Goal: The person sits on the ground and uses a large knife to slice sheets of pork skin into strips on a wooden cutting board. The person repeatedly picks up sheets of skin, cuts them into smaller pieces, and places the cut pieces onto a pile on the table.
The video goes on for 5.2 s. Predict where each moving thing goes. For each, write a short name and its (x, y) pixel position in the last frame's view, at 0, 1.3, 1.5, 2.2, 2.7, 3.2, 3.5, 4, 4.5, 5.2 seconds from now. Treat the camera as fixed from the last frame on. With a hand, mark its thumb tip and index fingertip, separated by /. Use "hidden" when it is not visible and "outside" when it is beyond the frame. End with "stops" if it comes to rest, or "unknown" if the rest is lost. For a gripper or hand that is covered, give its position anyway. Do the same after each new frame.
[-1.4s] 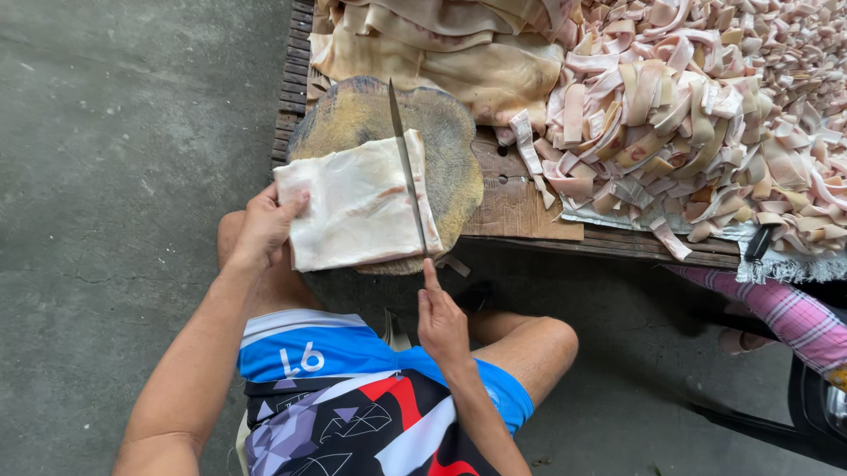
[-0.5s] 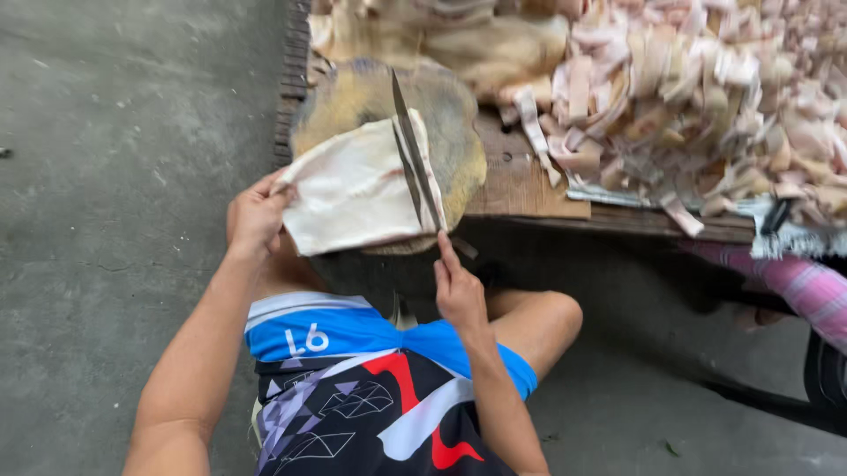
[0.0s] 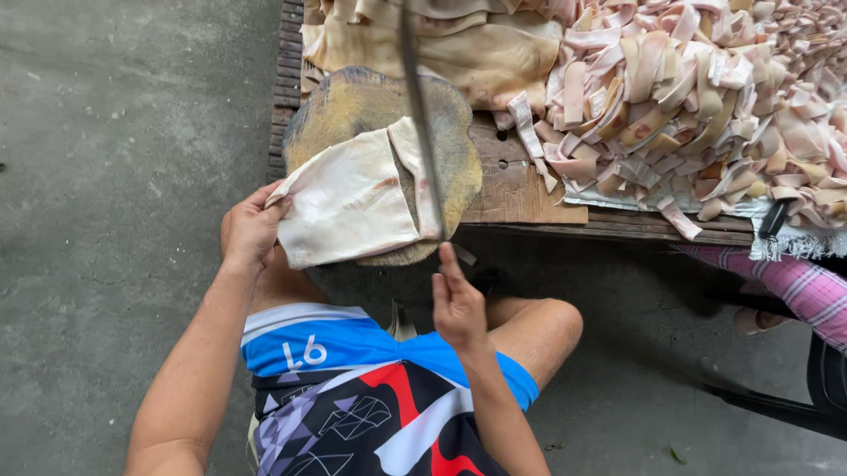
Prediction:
large knife: (421, 119) (386, 186) (399, 194) (400, 171) (438, 130) (391, 190) (436, 132) (405, 171) (391, 165) (398, 170)
short white pork skin sheet: (347, 201) (347, 200) (344, 197) (351, 195) (349, 194) (334, 204) (330, 198) (349, 178) (355, 186) (355, 185)
left hand: (290, 198)/(290, 182) (296, 190)/(298, 176) (289, 192)/(293, 180) (307, 182)/(310, 168) (307, 189)/(310, 175) (291, 194)/(291, 185) (290, 187)/(290, 179) (337, 191)/(326, 173) (339, 205)/(340, 205) (322, 208)/(323, 206)
right hand: (436, 276)/(447, 246) (405, 290)/(408, 256) (425, 278)/(429, 246) (421, 266)/(428, 231) (413, 293)/(423, 274) (414, 291)/(421, 256) (434, 305)/(449, 276) (435, 272)/(442, 242) (408, 279)/(419, 244) (414, 279)/(421, 246)

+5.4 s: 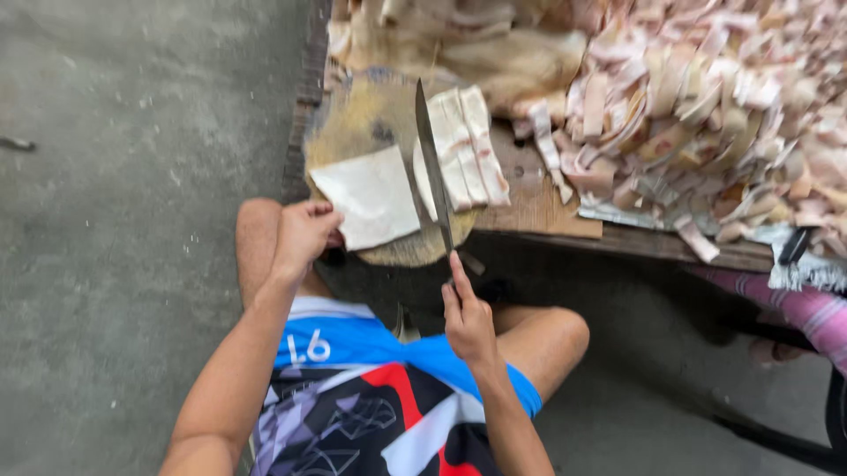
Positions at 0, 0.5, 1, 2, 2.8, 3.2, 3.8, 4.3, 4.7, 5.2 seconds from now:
large knife: (434, 172) (406, 162) (401, 192) hidden (460, 131) (354, 179) (589, 278) (557, 236) (543, 237) (521, 243)
bunch of pork skin strips: hidden hidden hidden (409, 170) (409, 170) (409, 170) (504, 191) (477, 177) (484, 182) outside
left hand: (341, 213)/(342, 212) (345, 214)/(346, 214) (347, 217)/(348, 215) (344, 216)/(344, 216) (328, 223)/(335, 221) (322, 211)/(326, 207) (462, 243)/(514, 190) (387, 233)/(472, 198) (436, 198)/(455, 190) (812, 136)/(783, 106)
right hand: (446, 292)/(456, 256) (430, 290)/(438, 251) (419, 289)/(424, 253) (412, 297)/(421, 267) (450, 325)/(473, 288) (390, 298)/(396, 260) (548, 368)/(552, 334) (528, 324)/(534, 293) (516, 315)/(517, 290) (512, 310)/(502, 289)

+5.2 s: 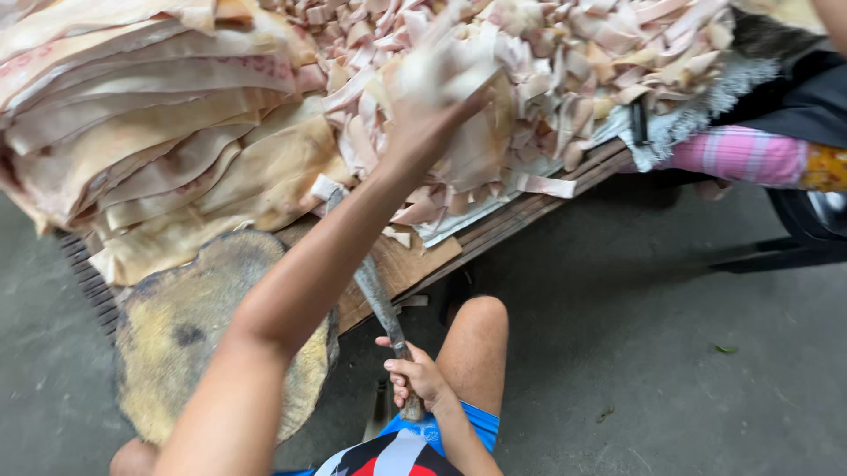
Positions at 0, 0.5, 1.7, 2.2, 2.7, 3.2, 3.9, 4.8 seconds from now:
large knife: (373, 291) (390, 267) (453, 265) (332, 278) (223, 302) (256, 307) (235, 317) (239, 334)
long pork skin sheet: (232, 196) (260, 180) (182, 139) (206, 323) (242, 323) (236, 326) (232, 325) (220, 356)
left hand: (488, 95)/(464, 64) (337, 196)/(309, 155) outside (143, 394)/(140, 366) (167, 358)/(176, 343) (162, 371)/(168, 353) (148, 378)/(154, 358) (153, 376)/(155, 356)
right hand: (390, 363)/(382, 340) (396, 367)/(398, 356) (429, 378)/(426, 361) (367, 378)/(369, 340) (310, 401)/(303, 359) (328, 393)/(318, 358) (320, 398)/(300, 371) (316, 416)/(304, 384)

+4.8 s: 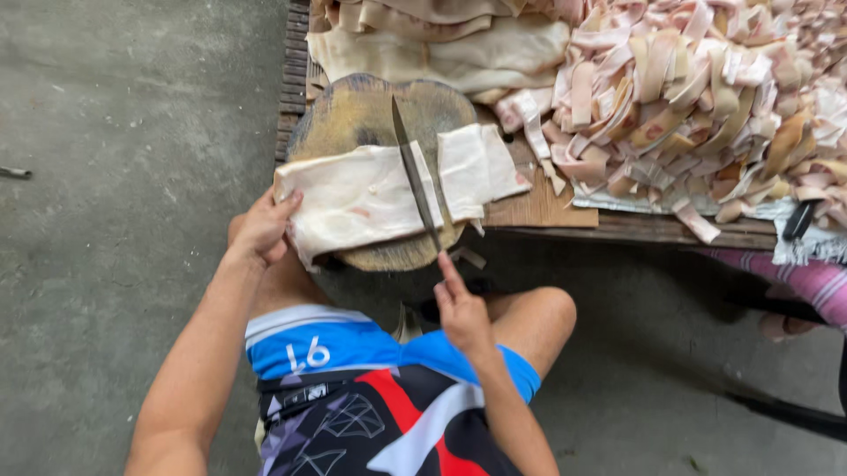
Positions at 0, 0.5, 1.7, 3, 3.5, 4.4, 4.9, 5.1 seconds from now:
large knife: (416, 182) (449, 130) (442, 151) (402, 161) (420, 147) (441, 183) (391, 164) (401, 134)
long pork skin sheet: (360, 198) (354, 187) (347, 183) (352, 184) (350, 194) (370, 178) (361, 182) (365, 176)
bunch of pork skin strips: hidden hidden hidden (429, 163) (429, 163) (450, 162) (437, 162) (437, 162)
left hand: (299, 182)/(300, 168) (304, 179)/(308, 166) (309, 187)/(311, 176) (320, 173)/(324, 169) (320, 177)/(325, 174) (343, 180)/(343, 173) (334, 195)/(338, 194) (335, 197)/(337, 193)
right hand: (439, 286)/(445, 253) (466, 289)/(479, 252) (445, 259)/(459, 225) (439, 272)/(444, 239) (446, 277)/(456, 240) (461, 271)/(469, 242) (415, 272)/(422, 236) (430, 269)/(439, 230)

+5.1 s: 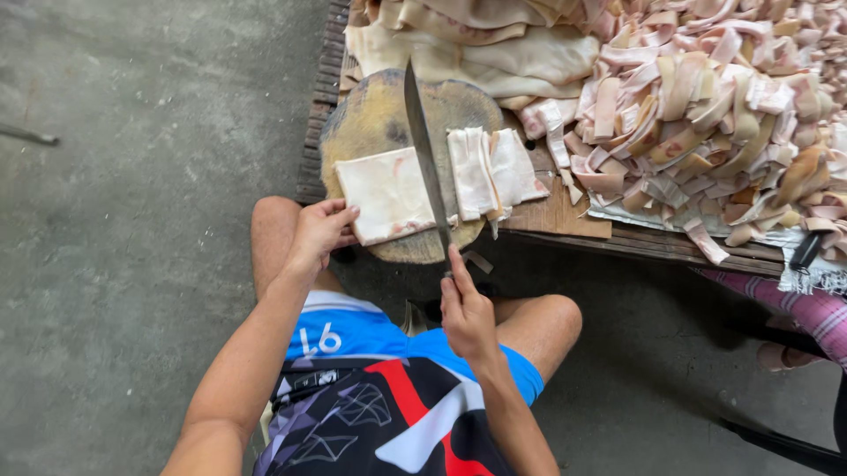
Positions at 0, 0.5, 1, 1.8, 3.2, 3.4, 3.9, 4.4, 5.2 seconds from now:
large knife: (426, 159) (413, 200) (410, 175) (411, 203) (390, 196) (390, 210) (589, 230) (623, 247) (512, 250)
long pork skin sheet: (388, 194) (385, 210) (387, 207) (392, 216) (383, 216) (383, 216) hidden hidden hidden
bunch of pork skin strips: (472, 172) (472, 172) (472, 172) (472, 172) (472, 172) (472, 172) (530, 215) (507, 223) (523, 203)
left hand: (355, 212)/(357, 209) (358, 217)/(358, 213) (369, 215)/(372, 215) (370, 217)/(372, 219) (356, 221)/(361, 221) (367, 228)/(364, 220) (462, 238)/(481, 226) (395, 241)/(485, 213) (469, 221)/(470, 192)
right hand: (443, 288)/(455, 251) (433, 297)/(439, 266) (432, 296)/(442, 262) (424, 296)/(433, 262) (409, 306)/(417, 271) (409, 314)/(422, 272) (528, 342)/(532, 303) (558, 333)/(563, 298) (500, 347)/(484, 322)

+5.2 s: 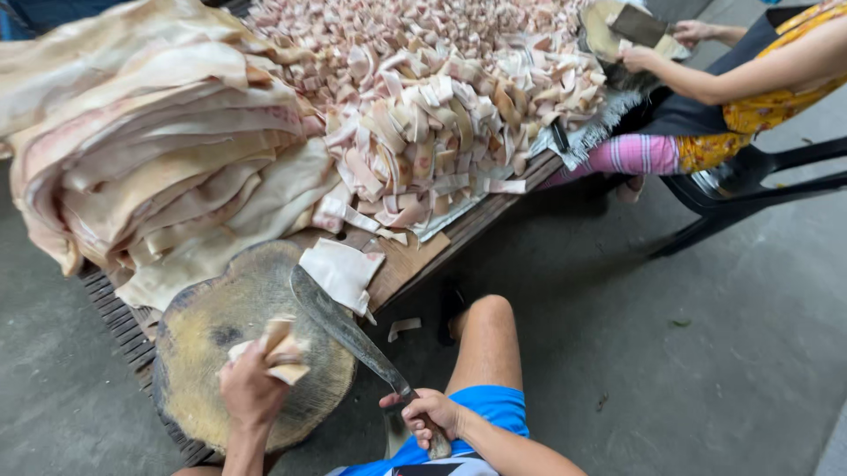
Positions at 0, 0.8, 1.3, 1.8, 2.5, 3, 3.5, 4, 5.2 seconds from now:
large knife: (352, 337) (300, 389) (282, 372) (292, 342) (313, 321) (313, 316) (240, 342) (269, 263) (257, 290)
squarish pork skin piece: (341, 272) (341, 272) (327, 290) (245, 387) (231, 367) (243, 388) (246, 385) (244, 381) (249, 379)
left hand: (292, 361)/(271, 342) (397, 205)/(385, 203) (311, 286)/(286, 278) (199, 366)/(208, 370) (189, 379)/(203, 368) (186, 405)/(193, 386) (185, 427)/(187, 406) (181, 424)/(187, 402) (198, 409)/(197, 388)
right hand: (408, 413)/(384, 405) (360, 409)/(351, 413) (347, 420)/(332, 427) (359, 393)/(343, 395) (370, 372)/(354, 363) (365, 376)/(358, 355) (330, 400)/(310, 373) (345, 391)/(336, 366) (337, 405)/(327, 379)

